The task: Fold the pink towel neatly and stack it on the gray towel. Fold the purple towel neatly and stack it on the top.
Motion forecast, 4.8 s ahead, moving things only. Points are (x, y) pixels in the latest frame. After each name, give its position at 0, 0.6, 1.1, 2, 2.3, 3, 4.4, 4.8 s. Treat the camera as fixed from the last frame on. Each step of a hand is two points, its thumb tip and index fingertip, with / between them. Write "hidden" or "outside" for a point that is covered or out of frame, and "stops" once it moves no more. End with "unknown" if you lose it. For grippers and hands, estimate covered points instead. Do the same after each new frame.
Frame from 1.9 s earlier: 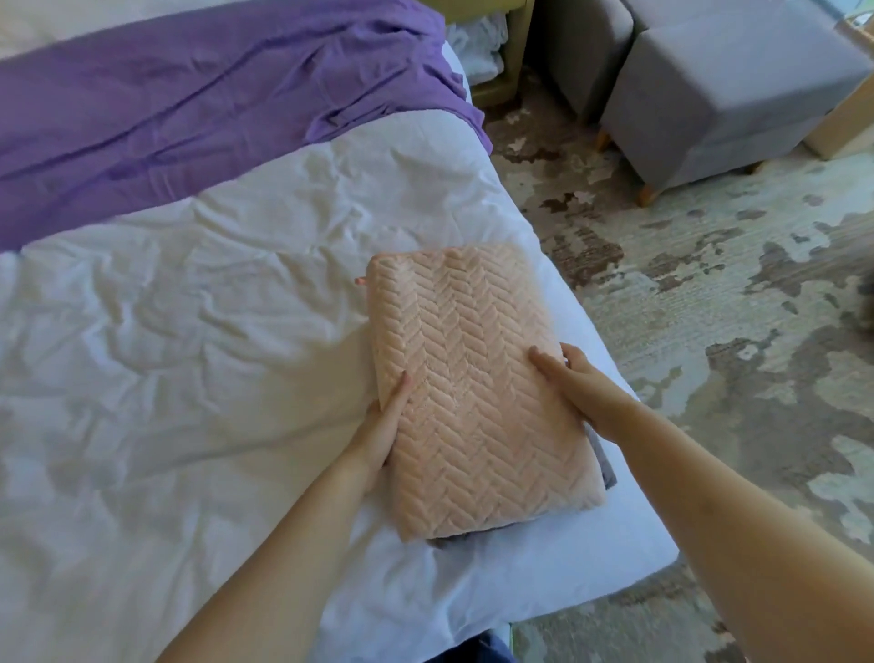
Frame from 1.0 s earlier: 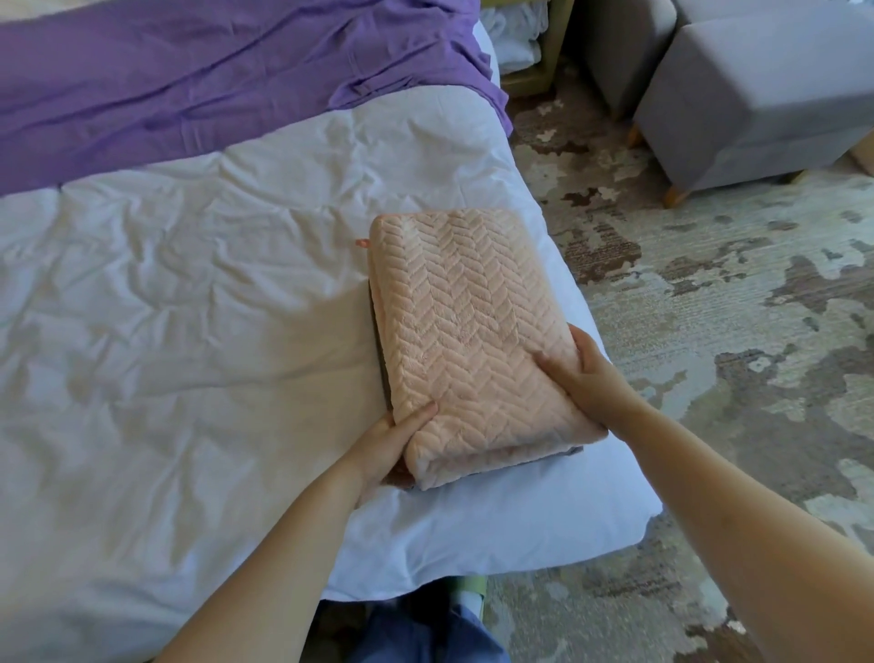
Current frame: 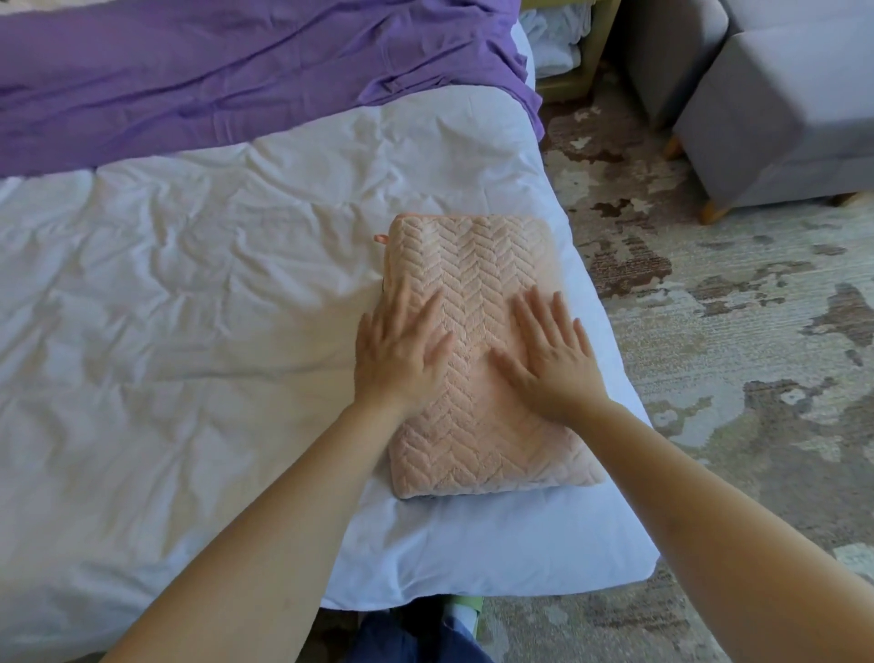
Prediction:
pink herringbone towel: (481, 350) (484, 352) (478, 353) (377, 259) stops
left hand: (451, 333)/(435, 281) (420, 224)/(398, 245) (393, 241)/(370, 238) (448, 313)/(432, 282) (449, 300)/(434, 265) (464, 395)/(451, 353) (148, 275)/(130, 249) (188, 208)/(174, 189)
right hand: (496, 347)/(521, 290) (520, 237)/(559, 230) (515, 232)/(542, 210) (476, 302)/(488, 267) (490, 295)/(503, 254) (495, 384)/(506, 338) (271, 256)/(272, 251) (252, 182)/(263, 168)

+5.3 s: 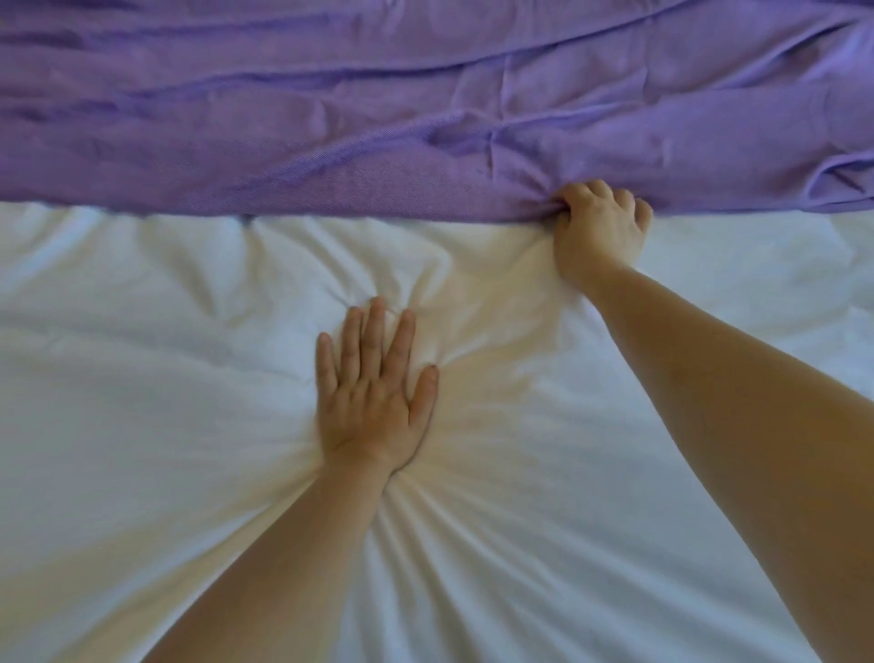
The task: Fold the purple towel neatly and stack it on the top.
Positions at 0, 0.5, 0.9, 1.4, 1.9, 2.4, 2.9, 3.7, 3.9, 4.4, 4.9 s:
purple towel with yellow ends: (451, 98) (492, 107) (429, 58) hidden hidden hidden hidden hidden hidden hidden hidden
left hand: (426, 365)/(400, 310) (426, 456)/(389, 392) unknown
right hand: (571, 208)/(561, 191) (593, 361)/(589, 375) unknown

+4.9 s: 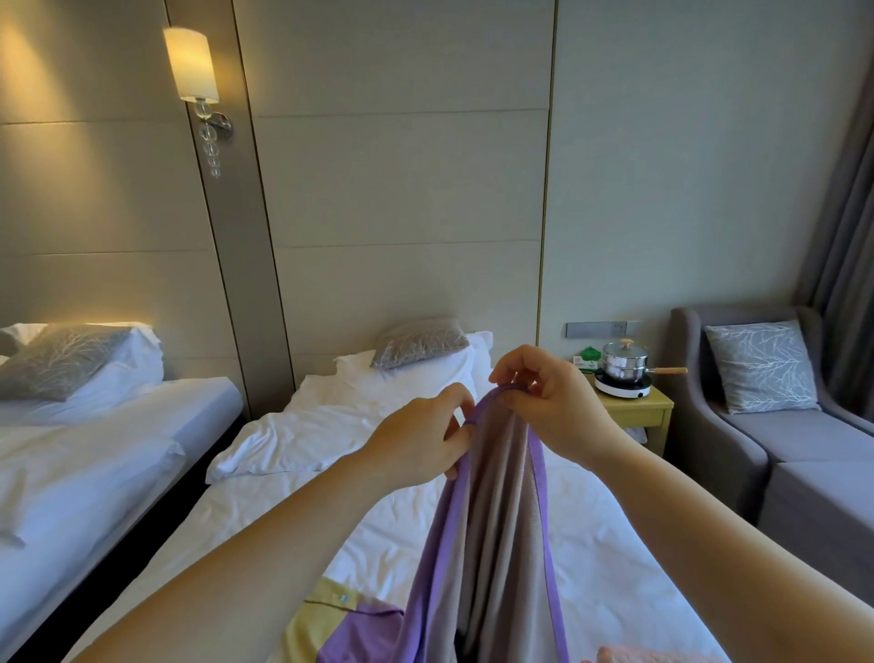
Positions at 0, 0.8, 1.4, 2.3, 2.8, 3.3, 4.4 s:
purple towel with yellow ends: (475, 550) (443, 558) (420, 500) (438, 542) (430, 511) (413, 503) (426, 512)
left hand: (476, 423)/(474, 424) (432, 339)/(456, 341) (377, 271)/(381, 259) (481, 376)/(481, 387) (464, 326)/(466, 324) (381, 297)/(381, 302) (414, 304)/(423, 304)
right hand: (506, 393)/(493, 381) (460, 446)/(462, 440) (466, 429)/(465, 435) (493, 443)/(484, 436) (476, 452)/(476, 431) (486, 478)/(498, 491) (502, 516)/(509, 513)

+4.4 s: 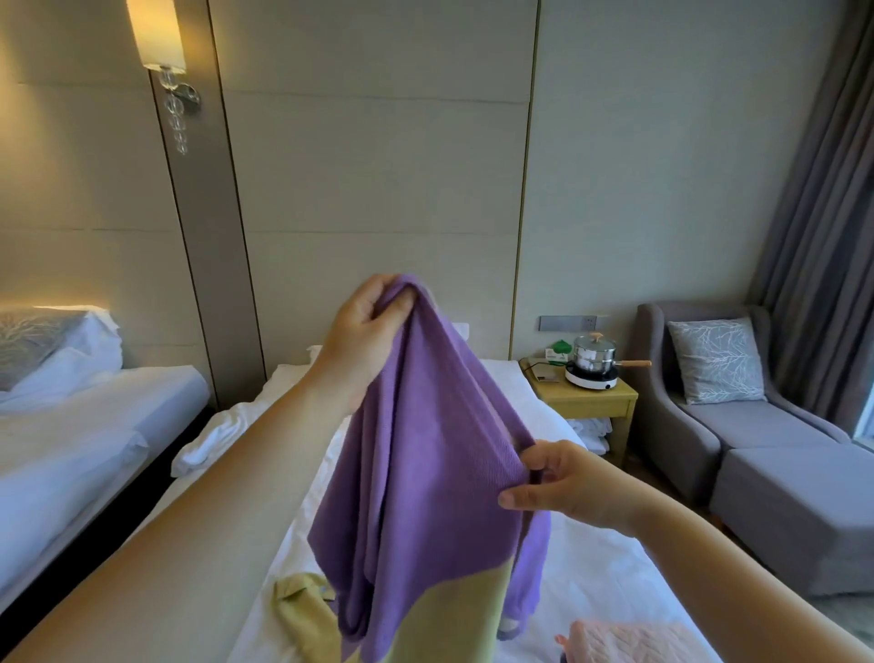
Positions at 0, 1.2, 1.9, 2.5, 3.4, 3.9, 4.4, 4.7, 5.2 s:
purple towel with yellow ends: (423, 492) (438, 524) (422, 521) (447, 551) (413, 548) (430, 579) (409, 564) (394, 544) (380, 494)
left hand: (413, 289)/(423, 289) (461, 361)/(466, 358) (375, 372)/(381, 380) (469, 400)/(480, 412) (451, 417)/(431, 417) (477, 440)/(472, 445) (459, 412)/(465, 406) (444, 360)/(451, 355) (312, 281)/(319, 294)
right hand: (496, 495)/(501, 493) (488, 480)/(493, 470) (498, 399)/(541, 419) (461, 431)/(497, 428) (480, 443)/(490, 436) (465, 433)/(471, 427) (462, 436)/(461, 441) (435, 444)/(433, 436) (456, 405)/(447, 425)

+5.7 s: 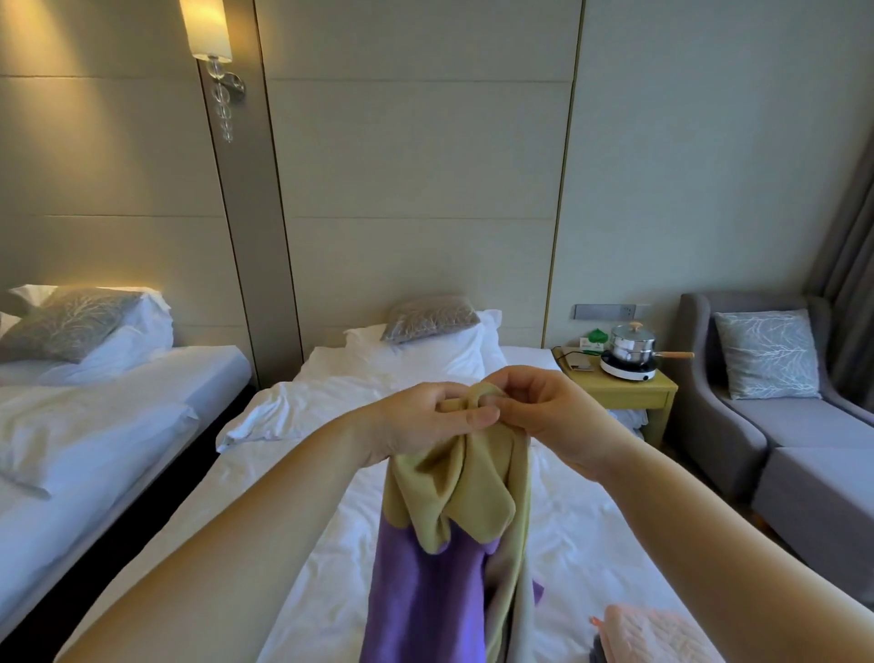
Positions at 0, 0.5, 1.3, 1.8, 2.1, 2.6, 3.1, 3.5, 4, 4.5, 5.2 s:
purple towel with yellow ends: (451, 540) (433, 484) (414, 478) (407, 504) (446, 540) (442, 504) (428, 490) (429, 514) (455, 533) (457, 509) (435, 512)
left hand: (502, 411)/(497, 420) (443, 284)/(438, 294) (422, 265)/(422, 272) (363, 358)/(348, 341) (493, 405)/(481, 423) (467, 330)/(471, 337) (433, 303)/(436, 306) (403, 377)/(396, 364) (498, 387)/(491, 401) (487, 344)/(493, 347) (467, 335)/(473, 339)
right hand: (479, 397)/(470, 398) (495, 463)/(489, 468) (428, 468)/(433, 464) (513, 364)/(509, 377) (481, 394)/(479, 404) (515, 447)/(499, 442) (468, 460)/(480, 469) (506, 384)/(517, 405) (519, 424)/(505, 430) (499, 444)/(491, 420) (475, 414)/(475, 404)

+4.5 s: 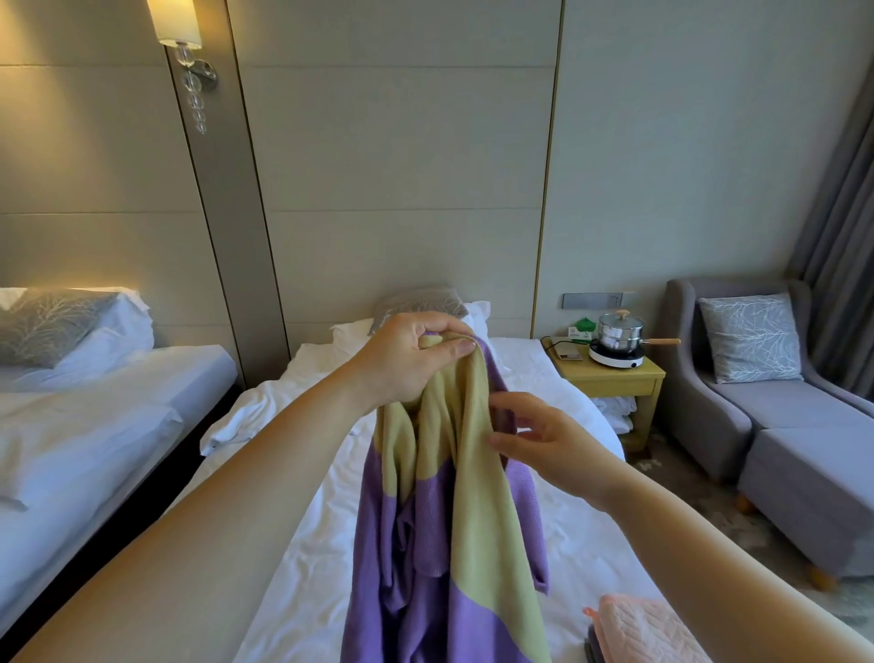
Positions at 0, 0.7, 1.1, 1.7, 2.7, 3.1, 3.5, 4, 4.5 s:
purple towel with yellow ends: (444, 513) (421, 517) (428, 522) (433, 526) (473, 560) (452, 535) (436, 522) (427, 511) (425, 517)
left hand: (471, 339)/(477, 342) (450, 330)/(456, 333) (458, 331)/(465, 332) (463, 330)/(470, 329) (508, 410)/(490, 430) (481, 360)/(494, 361) (440, 334)/(452, 331) (431, 309)/(445, 306) (339, 334)/(349, 336)
right hand: (487, 442)/(477, 418) (460, 413)/(461, 402) (464, 443)/(466, 431) (472, 422)/(485, 430) (512, 415)/(518, 433) (534, 441)/(556, 474) (527, 475)/(520, 478) (492, 526)/(511, 513) (557, 462)/(554, 463)

